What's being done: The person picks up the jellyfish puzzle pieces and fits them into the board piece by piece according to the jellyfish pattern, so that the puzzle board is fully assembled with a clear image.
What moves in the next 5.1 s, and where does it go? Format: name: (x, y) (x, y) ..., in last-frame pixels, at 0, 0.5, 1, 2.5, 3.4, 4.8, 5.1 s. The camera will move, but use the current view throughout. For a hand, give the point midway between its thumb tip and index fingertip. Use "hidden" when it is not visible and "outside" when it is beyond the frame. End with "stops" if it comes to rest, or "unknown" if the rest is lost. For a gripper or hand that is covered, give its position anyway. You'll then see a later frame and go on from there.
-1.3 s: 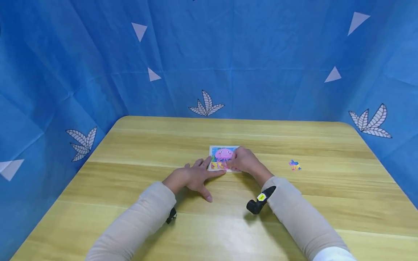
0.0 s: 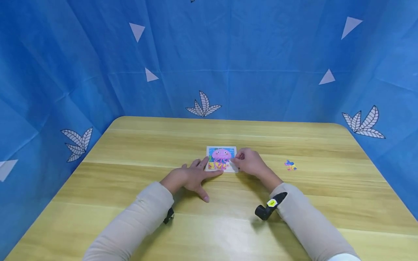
blue and yellow jigsaw piece: (291, 165) hidden hidden (283, 163) (271, 160) (231, 164) (231, 165)
right hand: (235, 161) (260, 158) (284, 160) (284, 163) (273, 160) (232, 162) (232, 163)

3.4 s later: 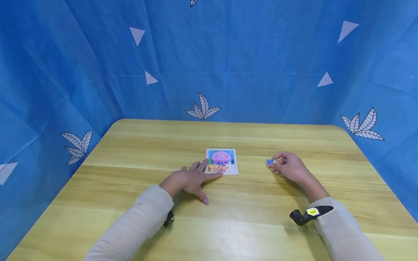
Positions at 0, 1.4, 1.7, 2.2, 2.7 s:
blue and yellow jigsaw piece: (270, 162) (231, 167) stops
right hand: (272, 162) (231, 165) stops

